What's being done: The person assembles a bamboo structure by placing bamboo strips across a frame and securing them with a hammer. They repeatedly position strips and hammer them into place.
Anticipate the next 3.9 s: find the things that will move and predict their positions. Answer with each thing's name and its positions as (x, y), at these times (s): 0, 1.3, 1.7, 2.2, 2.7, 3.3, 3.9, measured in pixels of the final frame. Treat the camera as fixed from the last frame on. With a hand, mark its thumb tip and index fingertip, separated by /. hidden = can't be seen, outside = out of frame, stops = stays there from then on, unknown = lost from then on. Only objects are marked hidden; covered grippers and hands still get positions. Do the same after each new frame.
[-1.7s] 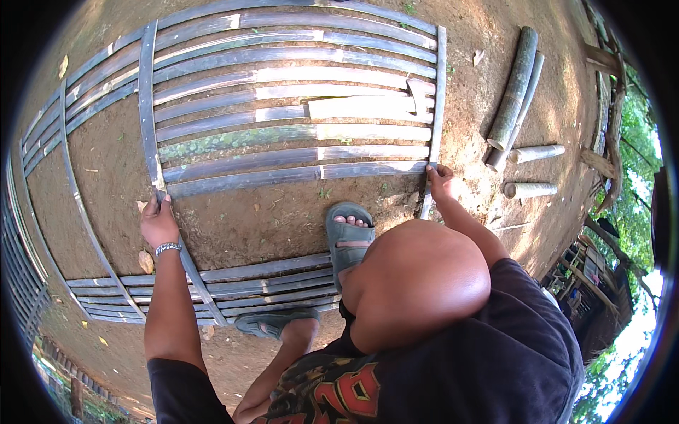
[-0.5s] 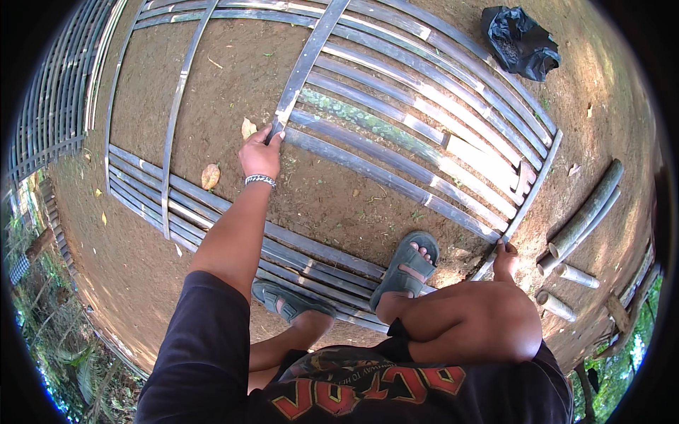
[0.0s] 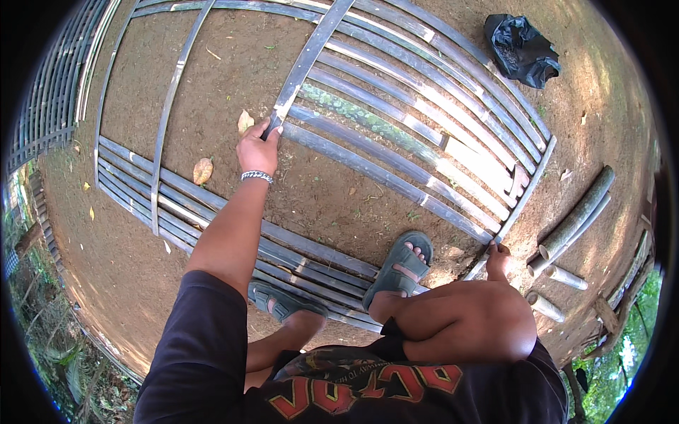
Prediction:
gray bamboo strip: (393, 181) (402, 179) (357, 164) (367, 149) (377, 155) (366, 171) (366, 171)
right hand: (491, 242)/(496, 246) (492, 227)/(508, 213) (366, 164)/(352, 134) (307, 144)/(303, 129) (306, 144)/(301, 129) (340, 97)/(342, 80) (525, 69)/(529, 71)

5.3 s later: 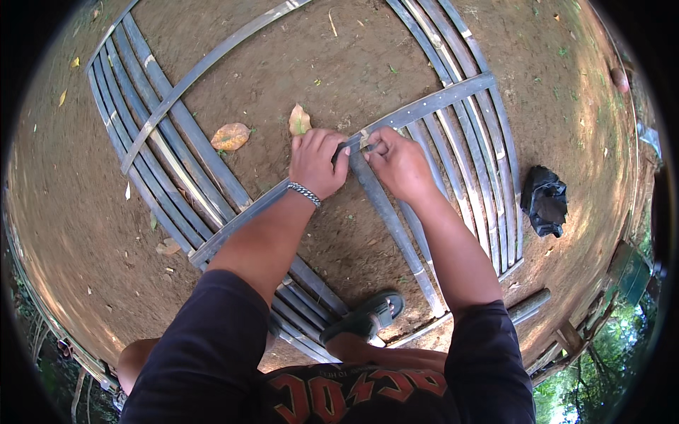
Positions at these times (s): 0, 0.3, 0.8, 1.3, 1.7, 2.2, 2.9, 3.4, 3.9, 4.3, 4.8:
hatchet with wooden handle: hidden hidden hidden (468, 259) (469, 257) (464, 281) (418, 202) (383, 194) (379, 185) (370, 183) (381, 178)
left hand: (345, 150)/(344, 141) (347, 153)/(346, 149) (342, 145)/(342, 143) (338, 145)/(337, 141) (341, 144)/(339, 140) (334, 141)/(335, 137) (343, 144)/(344, 140) stops
right hand: (372, 155)/(374, 145) (356, 150)/(359, 135) (435, 213)/(443, 195) (468, 269)/(481, 257) (469, 250)/(469, 252) (428, 283)/(445, 282) (401, 259)/(408, 238) (373, 250)/(382, 225) (374, 235)/(388, 204) (374, 231)/(386, 202) (379, 230)/(392, 200)

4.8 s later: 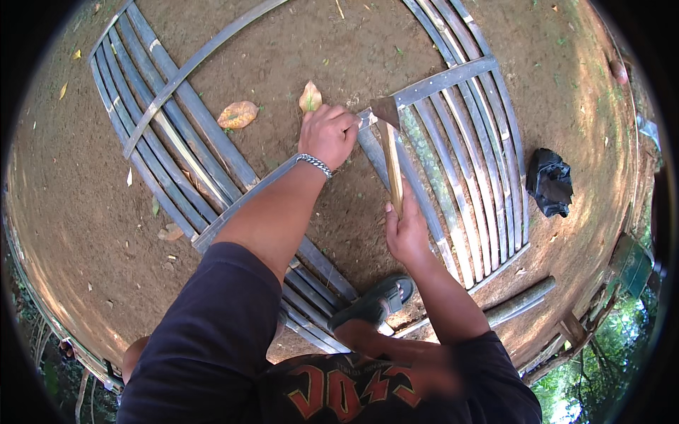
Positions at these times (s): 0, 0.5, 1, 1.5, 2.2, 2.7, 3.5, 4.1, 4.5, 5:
hatchet with wooden handle: (392, 153) (389, 155) (386, 154) (387, 155) (401, 148) (398, 150) (385, 156) (460, 171) (478, 190) (418, 163)
left hand: (354, 125)/(354, 124) (354, 125)/(353, 125) (353, 126)/(354, 125) (355, 126)/(353, 126) (337, 114)/(331, 87) stops

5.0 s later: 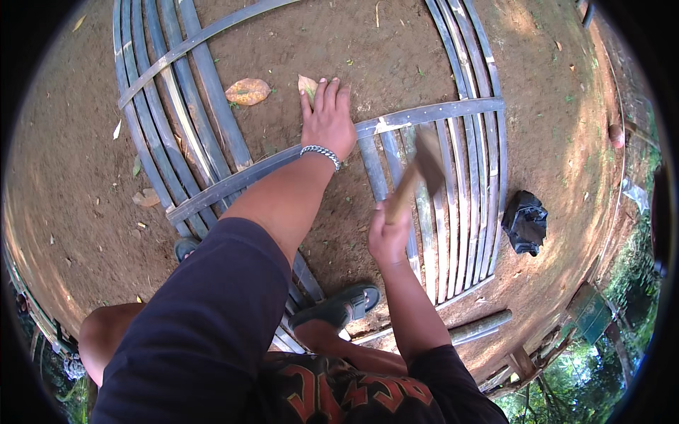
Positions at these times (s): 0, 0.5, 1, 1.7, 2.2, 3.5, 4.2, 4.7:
hatchet with wooden handle: (412, 180) (452, 259) (457, 294) (435, 342) (350, 352) (355, 341) (361, 342) (340, 344)
left hand: (341, 116)/(342, 87) (337, 110)/(339, 84) (333, 106)/(333, 72) (507, 214)/(506, 203) (513, 183)/(514, 181) (512, 188)/(517, 181) (501, 246)/(503, 241) (413, 315)/(415, 315)
right hand: (378, 208)/(388, 200) (442, 291)/(446, 283) (434, 310)/(436, 310) (415, 348)/(410, 349) (334, 342)/(329, 342) (338, 337)/(335, 337) (347, 337)/(344, 336) (329, 340)/(324, 339)

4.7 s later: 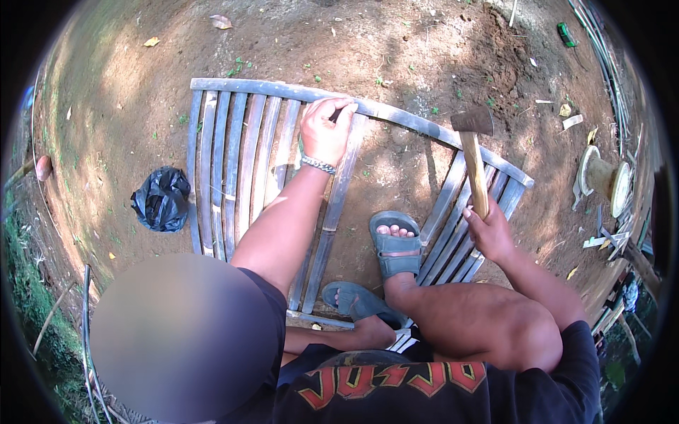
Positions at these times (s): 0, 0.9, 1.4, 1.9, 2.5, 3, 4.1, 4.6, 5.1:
hatchet with wooden handle: (474, 161) (468, 170) (448, 152) (406, 123) (401, 128) (416, 126) (439, 57) (420, 63) (429, 118)
left hand: (353, 110)/(350, 104) (366, 112)/(363, 109) (367, 110)/(363, 108) (368, 109)/(364, 105) (367, 111)/(364, 106) (369, 109)/(365, 107) (328, 86)/(322, 73) (335, 73)/(319, 51) (335, 68)/(317, 47)
right hand: (464, 212)/(469, 206) (462, 221)/(467, 215) (453, 207)/(458, 195) (425, 166)/(427, 142) (427, 167)/(428, 144) (430, 164)/(431, 141) (417, 87)/(418, 88) (411, 114)/(416, 104) (422, 172)/(427, 146)

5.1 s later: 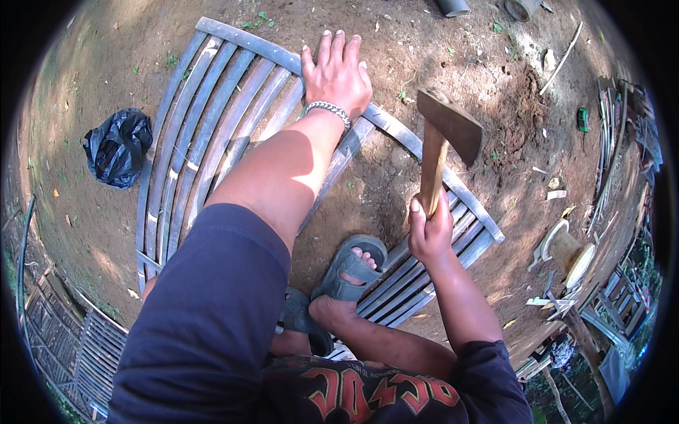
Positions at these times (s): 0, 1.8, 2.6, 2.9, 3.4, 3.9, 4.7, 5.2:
hatchet with wooden handle: (436, 152) (407, 153) (427, 159) (444, 162) (473, 279) (483, 276) (547, 285) (550, 128)
right hand: (411, 203)/(423, 179) (410, 196)/(417, 179) (412, 200)/(418, 187) (438, 211)/(444, 197) (334, 312)/(333, 307) (339, 305)/(339, 301) (525, 323)/(530, 319) (530, 146)/(537, 156)

